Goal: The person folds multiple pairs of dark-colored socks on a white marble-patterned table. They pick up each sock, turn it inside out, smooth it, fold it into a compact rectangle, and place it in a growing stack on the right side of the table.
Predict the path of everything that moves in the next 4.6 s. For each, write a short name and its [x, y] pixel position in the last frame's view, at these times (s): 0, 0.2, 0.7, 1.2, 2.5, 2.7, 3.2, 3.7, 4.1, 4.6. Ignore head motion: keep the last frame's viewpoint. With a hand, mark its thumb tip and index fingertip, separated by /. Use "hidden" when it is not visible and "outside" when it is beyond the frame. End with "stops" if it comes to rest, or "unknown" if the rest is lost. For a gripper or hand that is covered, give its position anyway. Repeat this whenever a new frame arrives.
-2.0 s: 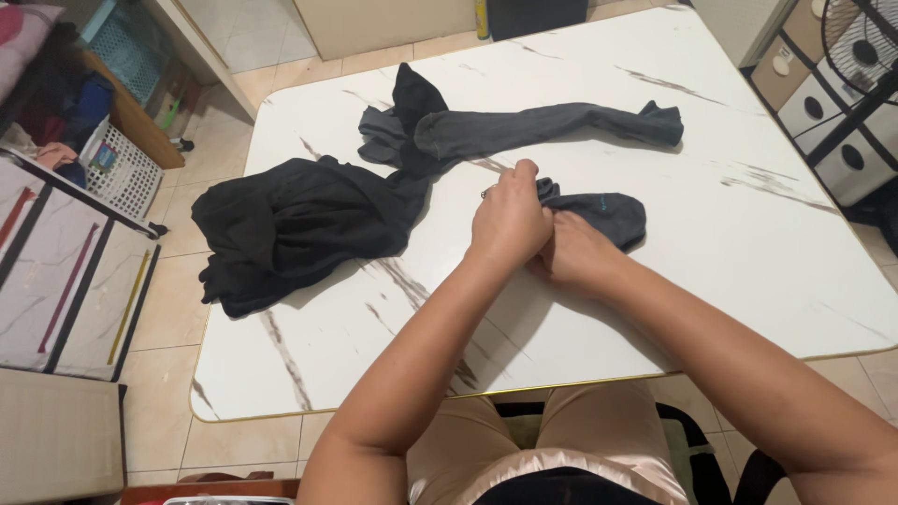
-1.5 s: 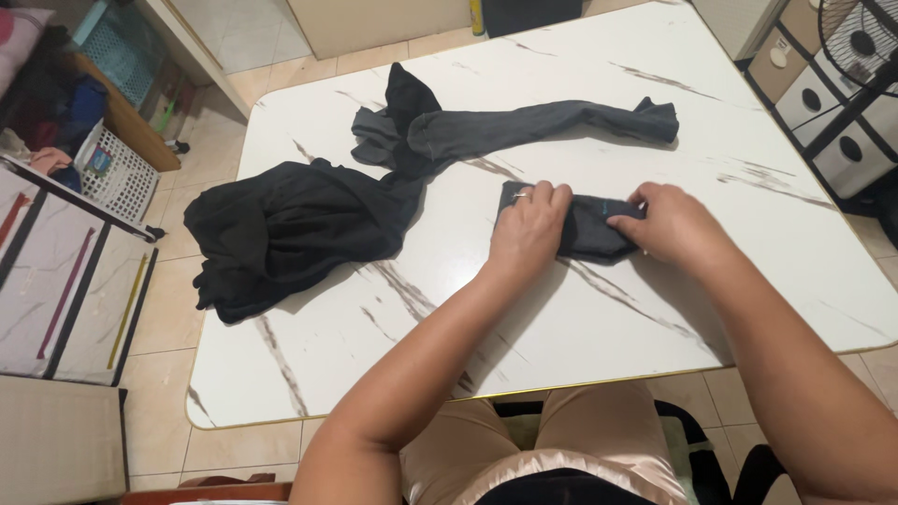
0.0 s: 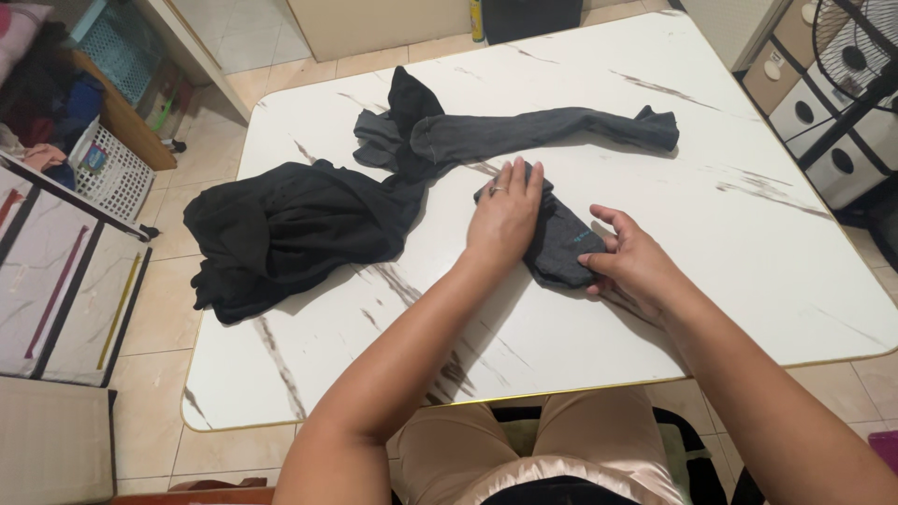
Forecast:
dark grey folded sock with teal mark: [557, 236] [554, 231] [560, 240] [558, 241] [533, 215] [531, 213] [514, 204] [517, 214] [532, 206] [543, 187]
left hand: [524, 204]/[534, 165] [535, 219]/[536, 182] [540, 222]/[535, 215] [526, 212]/[535, 200] [531, 225]/[546, 204] [538, 231]/[543, 217] [512, 231]/[528, 207] [504, 225]/[533, 188] [508, 222]/[548, 187] [513, 220]/[548, 185]
right hand: [586, 259]/[592, 213] [586, 256]/[592, 211] [591, 255]/[595, 208] [591, 255]/[595, 213] [559, 214]/[548, 190] [557, 247]/[535, 228] [534, 232]/[522, 220] [534, 253]/[531, 241] [538, 242]/[527, 231] [522, 233]/[518, 226]

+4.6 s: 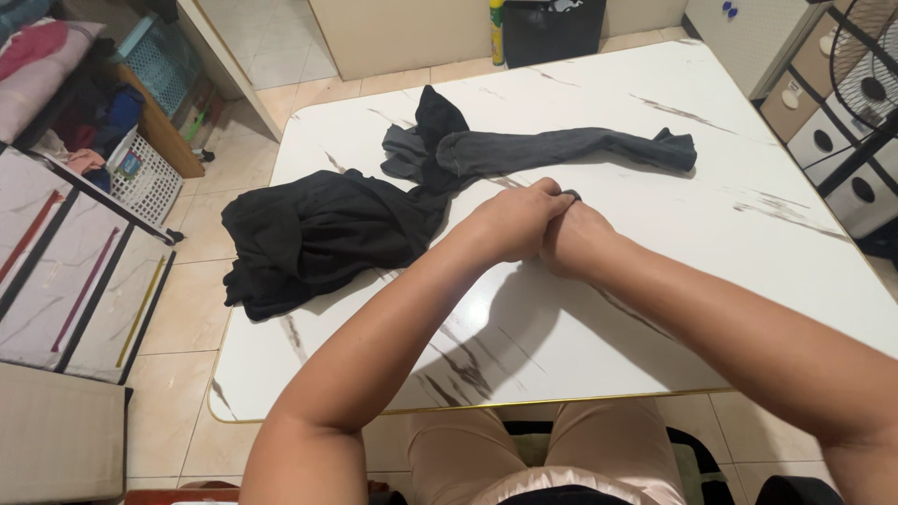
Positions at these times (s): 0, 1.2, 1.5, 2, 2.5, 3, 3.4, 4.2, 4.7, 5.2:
dark grey folded sock with teal mark: [567, 199] [556, 193] [556, 199] [541, 216] [533, 222] [532, 211] [605, 202] [701, 212] stops
long dark grey sock: [564, 146] [564, 146] [564, 146] [564, 146] [564, 146] [564, 146] [564, 146] [534, 166] [520, 188] [545, 190]
left hand: [538, 230]/[572, 197] [543, 198]/[524, 158] [547, 212]/[533, 191] [544, 217]/[523, 182] [531, 213]/[536, 203] [523, 189]/[520, 185] [544, 164]/[545, 169] [493, 140]/[481, 129] [393, 153]/[372, 131] [582, 235]/[584, 210]
right hand: [544, 244]/[539, 237] [558, 190]/[543, 179] [549, 190]/[543, 185] [548, 208]/[529, 203] [537, 229]/[519, 208] [547, 182]/[548, 177] [626, 149]/[631, 165] [597, 184]/[599, 168] [601, 161]/[588, 184] [595, 175]/[589, 146]

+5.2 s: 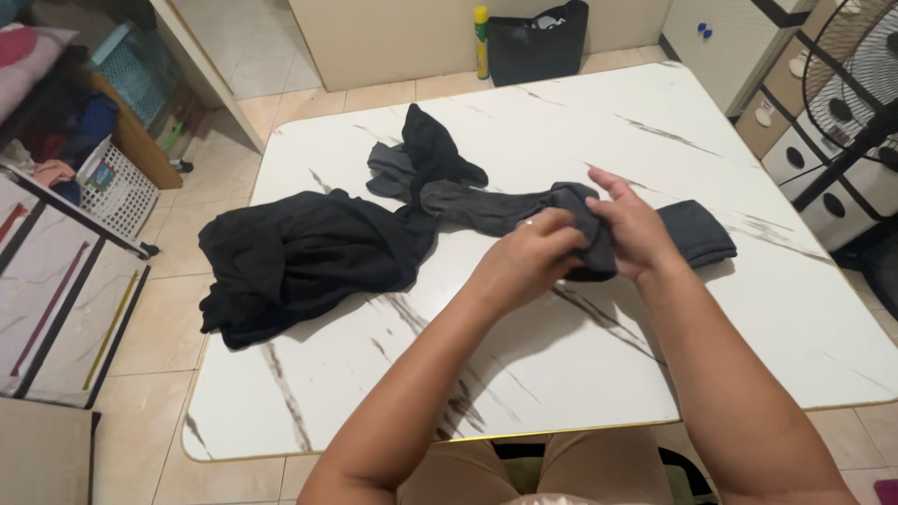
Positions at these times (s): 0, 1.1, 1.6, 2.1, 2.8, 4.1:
long dark grey sock: [540, 215] [503, 227] [489, 210] [472, 211] [486, 205] [505, 215]
left hand: [578, 263]/[581, 238] [497, 220]/[501, 207] [472, 209]/[475, 188] [460, 208]/[462, 184] [481, 207]/[485, 188] [506, 219]/[512, 198]
right hand: [589, 199]/[583, 170] [540, 234]/[528, 220] [507, 215]/[514, 223] [487, 235]/[490, 218] [513, 210]/[520, 190] [519, 205]/[529, 206]

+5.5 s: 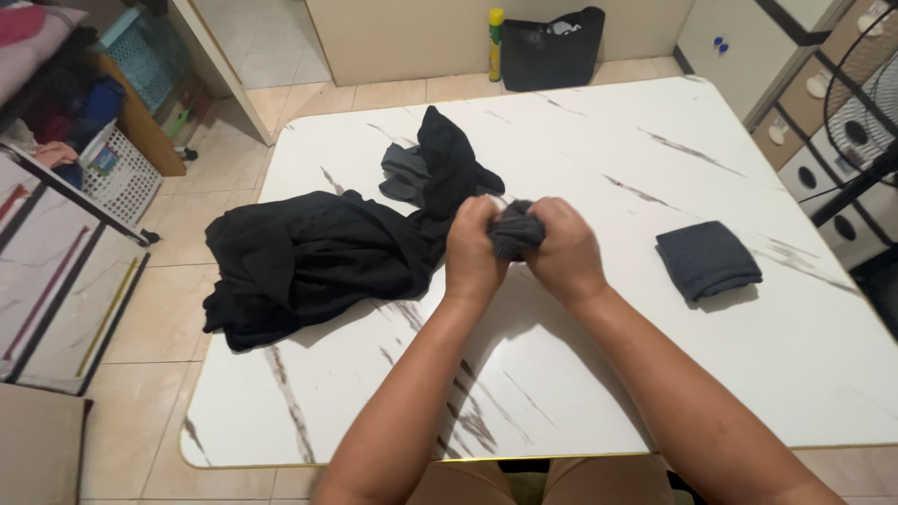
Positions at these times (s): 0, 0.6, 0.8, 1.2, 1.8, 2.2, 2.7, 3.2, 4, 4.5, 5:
long dark grey sock: [516, 231] [540, 236] [543, 230] [539, 239] [544, 226] [522, 205] [494, 194] [509, 200] [535, 235] [550, 233] [542, 239]
left hand: [501, 224]/[492, 224] [532, 241]/[517, 236] [526, 233]/[513, 231] [521, 234]/[505, 221] [496, 200]/[503, 221] [438, 180]/[454, 187] [299, 190]/[297, 182] [284, 204]/[295, 199] [470, 190]/[472, 200] [543, 244]/[549, 206] [526, 218]/[522, 211]
right hand: [522, 230]/[529, 218] [545, 215]/[560, 211] [551, 212]/[563, 203] [549, 242]/[537, 230] [560, 232]/[527, 225] [563, 206]/[540, 198] [656, 163]/[637, 171] [729, 161]/[691, 160] [600, 186]/[605, 189] [563, 216]/[555, 206] [572, 207]/[566, 213]

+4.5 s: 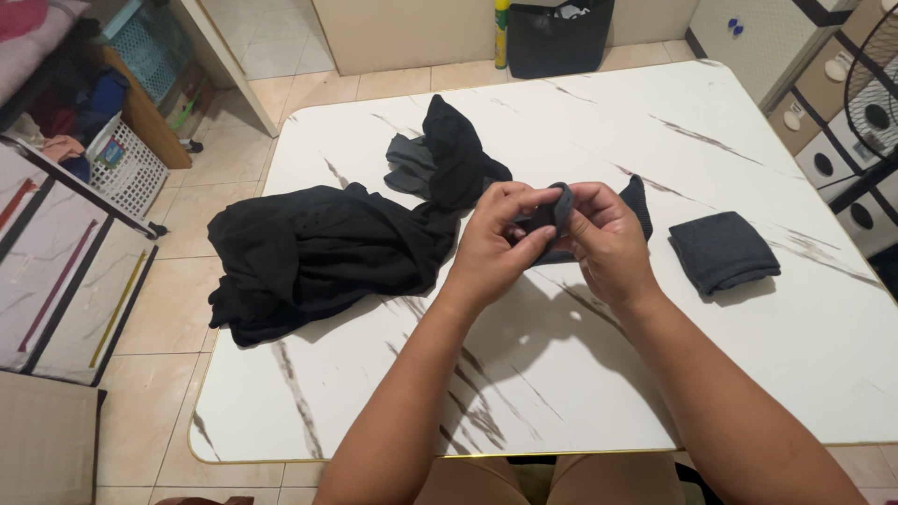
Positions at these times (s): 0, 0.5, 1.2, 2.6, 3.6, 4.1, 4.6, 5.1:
long dark grey sock: [557, 224] [549, 230] [542, 230] [550, 230] [541, 196] [556, 191] [543, 167] [536, 157]
left hand: [549, 236]/[556, 197] [532, 209]/[528, 202] [508, 207]/[514, 194] [518, 206]/[514, 193] [520, 143]/[527, 144] [511, 77]/[523, 100] [483, 69]/[483, 83] [490, 76]/[504, 99]
right hand: [571, 206]/[562, 196] [580, 198]/[575, 204] [590, 190]/[581, 197] [593, 193]/[592, 198] [569, 174]/[551, 171] [582, 44]/[558, 61] [582, 58]/[561, 80] [567, 78]/[565, 84]

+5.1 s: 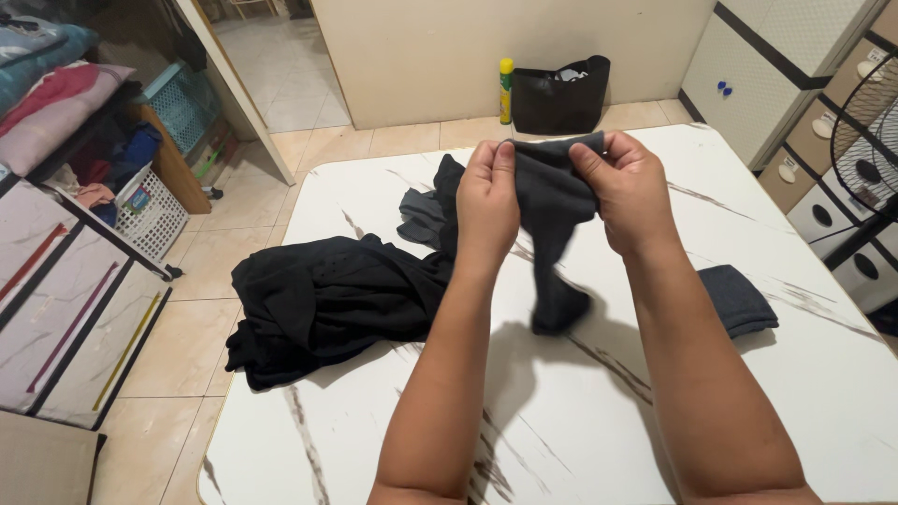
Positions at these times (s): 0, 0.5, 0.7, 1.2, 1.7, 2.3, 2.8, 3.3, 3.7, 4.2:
long dark grey sock: [553, 217] [522, 220] [537, 217] [563, 215] [549, 224] [572, 219] [536, 224] [523, 219] [546, 216] [607, 194]
left hand: [511, 146]/[523, 165] [502, 144]/[517, 160] [502, 144]/[520, 155] [514, 148]/[525, 163] [509, 147]/[510, 152] [525, 160]/[537, 203] [512, 146]/[515, 168] [489, 144]/[491, 162] [509, 159]/[503, 162] [576, 222]/[572, 192]
right hand: [581, 148]/[579, 153] [582, 157]/[556, 171] [582, 146]/[571, 153] [592, 139]/[593, 161] [574, 158]/[548, 178] [603, 137]/[588, 136] [552, 173]/[531, 196] [548, 175]/[523, 197] [574, 152]/[554, 162] [645, 137]/[629, 139]

